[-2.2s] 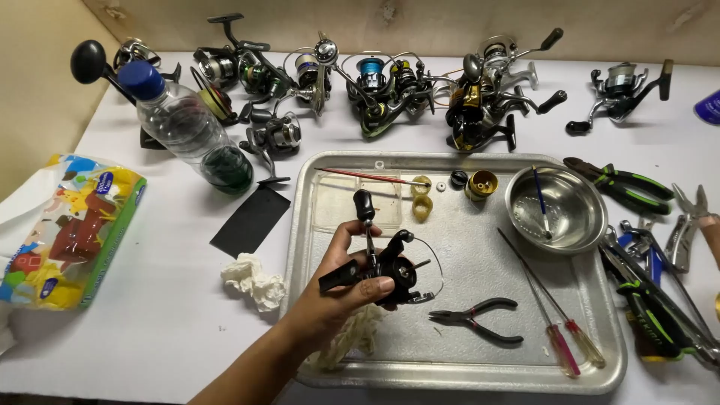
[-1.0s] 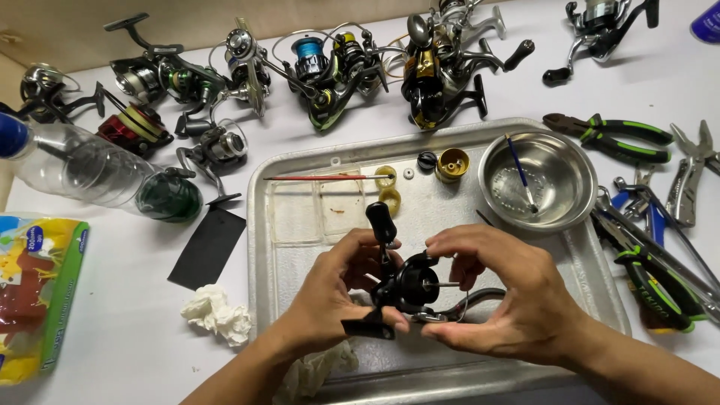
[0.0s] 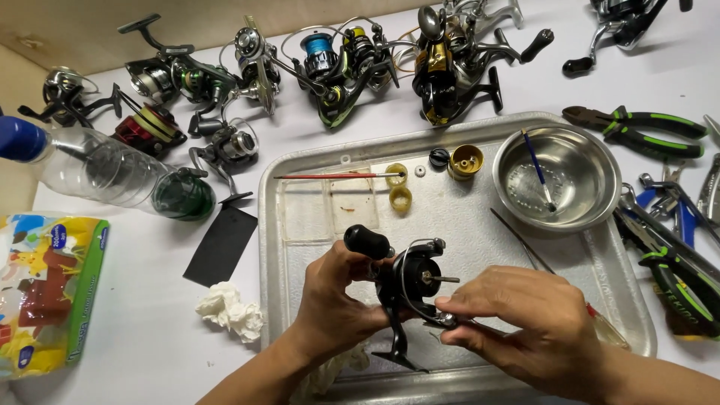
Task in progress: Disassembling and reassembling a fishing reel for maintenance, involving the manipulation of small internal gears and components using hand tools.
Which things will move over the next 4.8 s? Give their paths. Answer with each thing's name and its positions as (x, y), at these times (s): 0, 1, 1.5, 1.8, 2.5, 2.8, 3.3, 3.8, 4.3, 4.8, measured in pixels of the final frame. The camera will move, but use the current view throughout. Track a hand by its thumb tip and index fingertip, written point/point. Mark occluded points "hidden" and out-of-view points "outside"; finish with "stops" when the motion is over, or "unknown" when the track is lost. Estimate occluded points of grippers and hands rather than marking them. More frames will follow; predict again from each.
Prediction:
black spinning reel body: (403, 281) (396, 276) (368, 253) (383, 274) (385, 272) (386, 273) (383, 276) (388, 287) (398, 316) (399, 315)
small white gear washer: (420, 171) (420, 171) (420, 171) (420, 171) (424, 168) (430, 180) (445, 210) (468, 272) (479, 289) (474, 287)
left hand: (420, 312)/(380, 256) (402, 303)/(378, 258) (390, 286)/(347, 215) (402, 303)/(370, 233) (401, 305)/(372, 235) (402, 306)/(371, 233) (401, 307)/(371, 238) (402, 317)/(375, 249) (416, 346)/(385, 269) (415, 347)/(394, 271)
right hand: (441, 339)/(440, 307) (519, 273)/(514, 285) (494, 225)/(489, 207) (450, 181)/(449, 174) (425, 174)/(428, 161) (428, 178)/(430, 165) (455, 204)/(445, 207) (466, 282)/(478, 274) (481, 300)/(491, 291) (477, 305)/(487, 291)

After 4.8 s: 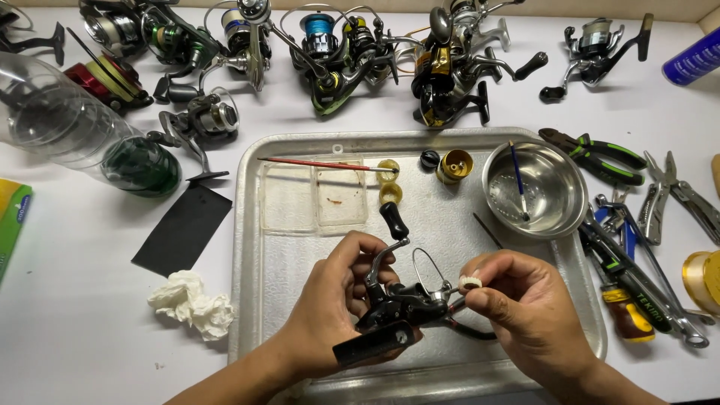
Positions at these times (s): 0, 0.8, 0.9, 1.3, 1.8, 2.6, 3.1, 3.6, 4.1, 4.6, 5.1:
black spinning reel body: (398, 308) (395, 310) (394, 312) (396, 313) (399, 318) (408, 334) (411, 340) (411, 341) (407, 340) (410, 337) (413, 334)
small white gear washer: (469, 282) (462, 293) (460, 293) (462, 294) (460, 297) (468, 317) (470, 328) (462, 328) (450, 327) hidden hidden
left hand: (417, 341)/(391, 263) (410, 328)/(386, 279) (408, 326)/(388, 281) (410, 328)/(391, 286) (409, 326)/(392, 295) (415, 354)/(389, 315) (411, 373)/(394, 326) (412, 372)/(392, 329) (411, 370)/(390, 324) (411, 362)/(399, 328) (412, 347)/(400, 325)
right hand: (472, 300)/(480, 287) (461, 307)/(471, 298) (458, 309)/(470, 301) (454, 313)/(470, 305) (462, 313)/(468, 303) (467, 333)/(477, 322) (471, 345)/(477, 328) (464, 346)/(476, 325) (456, 342)/(456, 316) (463, 338)/(460, 317) (459, 330)/(460, 314)

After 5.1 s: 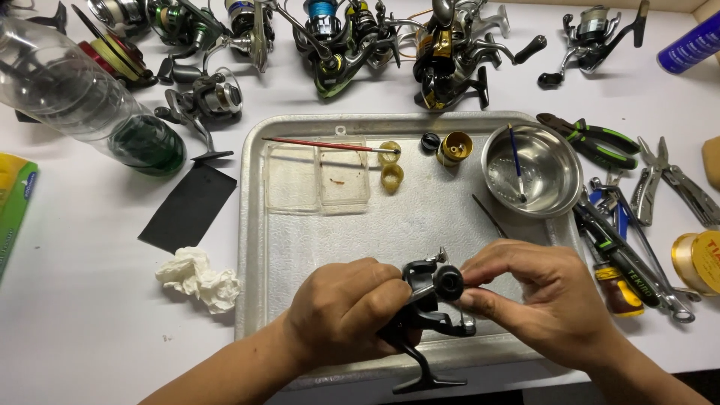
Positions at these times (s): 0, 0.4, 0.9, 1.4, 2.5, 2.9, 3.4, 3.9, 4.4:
black spinning reel body: (416, 301) (415, 304) (412, 304) (412, 308) (411, 306) (390, 277) (369, 236) (371, 238) (378, 250)
small white gear washer: hidden hidden hidden hidden (442, 296) (434, 264) (419, 246) (406, 230) (416, 247)
gold spool with pale line: (454, 149) (454, 149) (454, 149) (454, 149) (454, 149) (454, 149) (454, 149) (479, 197) (451, 244)
left hand: (416, 314)/(404, 293) (417, 322)/(406, 291) (416, 323)/(400, 296) (417, 330)/(401, 297) (418, 319)/(402, 294) (409, 291)/(379, 249) (377, 243)/(359, 208) (381, 247)/(360, 215) (399, 254)/(375, 225)
right hand: (460, 301)/(460, 287) (467, 294)/(468, 289) (461, 292)/(462, 289) (459, 302)/(463, 291) (443, 294)/(446, 289) (480, 256)/(476, 233) (447, 176)/(461, 121) (472, 224)/(462, 183) (451, 266)/(437, 223)

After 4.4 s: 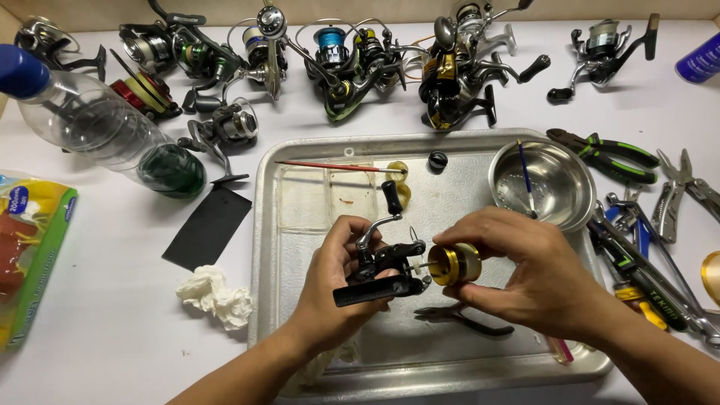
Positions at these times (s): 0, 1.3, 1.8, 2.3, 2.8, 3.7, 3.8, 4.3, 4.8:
black spinning reel body: (381, 270) (389, 273) (386, 273) (388, 271) (389, 270) (396, 273) stops
gold spool with pale line: (453, 264) (437, 268) (451, 258) (449, 262) (448, 267) (438, 273) (437, 271) (439, 268) (469, 277)
left hand: (401, 275)/(379, 245) (401, 272)/(387, 249) (395, 287)/(380, 240) (411, 291)/(386, 239) (410, 290)/(385, 240) (405, 276)/(391, 244) (405, 278)/(390, 244) (403, 273)/(392, 234) (408, 275)/(408, 232)
right hand: (455, 286)/(438, 244) (448, 298)/(449, 260) (464, 278)/(461, 238) (459, 281)/(464, 242) (457, 291)/(468, 252) (448, 305)/(466, 271) (447, 306)/(466, 266) (450, 298)/(471, 257) (463, 305)/(489, 266)

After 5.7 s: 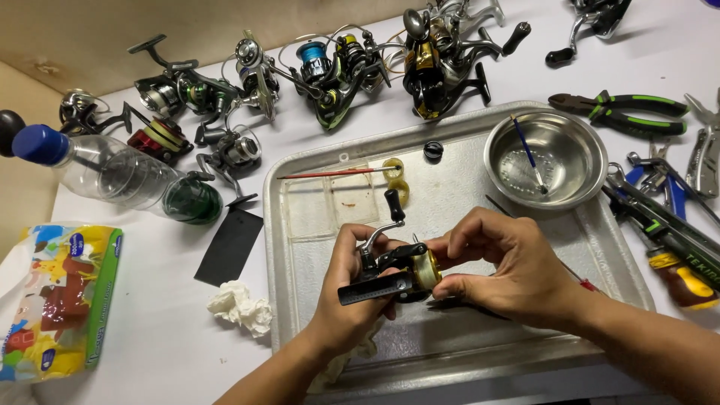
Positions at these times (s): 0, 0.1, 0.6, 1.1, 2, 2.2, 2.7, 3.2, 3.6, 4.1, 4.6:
black spinning reel body: (388, 272) (383, 273) (354, 250) (356, 255) (368, 263) stops
gold spool with pale line: (423, 271) (421, 276) (388, 247) (395, 253) (410, 261) stops
black drag knob: (433, 151) (433, 151) (433, 151) (430, 154) (430, 256) (430, 259) (430, 256) (431, 256) (433, 255) (436, 257) (428, 257)
left hand: (399, 273)/(379, 248) (403, 281)/(379, 244) (367, 262)/(362, 224) (377, 263)/(373, 239) (396, 274)/(378, 250) stops
right hand: (435, 298)/(456, 260) (432, 304)/(455, 264) (453, 168)/(445, 151) (434, 151)/(434, 143) (438, 261)/(439, 253) (436, 264)/(436, 256) (440, 259)/(435, 249) (440, 259)/(435, 248) (442, 255)/(436, 249) (444, 258)/(438, 248) (434, 261)/(434, 255)

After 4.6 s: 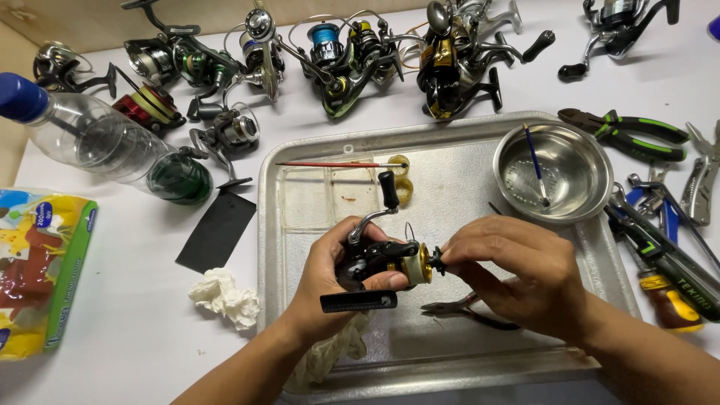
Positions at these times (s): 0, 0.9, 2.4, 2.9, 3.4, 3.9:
black spinning reel body: (371, 262) (375, 269) (349, 254) (374, 274) (371, 264) (368, 263)
gold spool with pale line: (416, 264) (419, 262) (396, 243) (420, 269) stops
black drag knob: (438, 261) (438, 257) (448, 263) (456, 255) (454, 258) (451, 255)
left hand: (405, 277)/(383, 248) (410, 283)/(386, 251) (387, 264)/(359, 238) (410, 290)/(384, 255) (404, 280)/(382, 253) (403, 278)/(380, 253)
right hand: (447, 266)/(447, 260) (449, 254)/(436, 242) (445, 283)/(436, 252) (454, 275)/(446, 242) stops

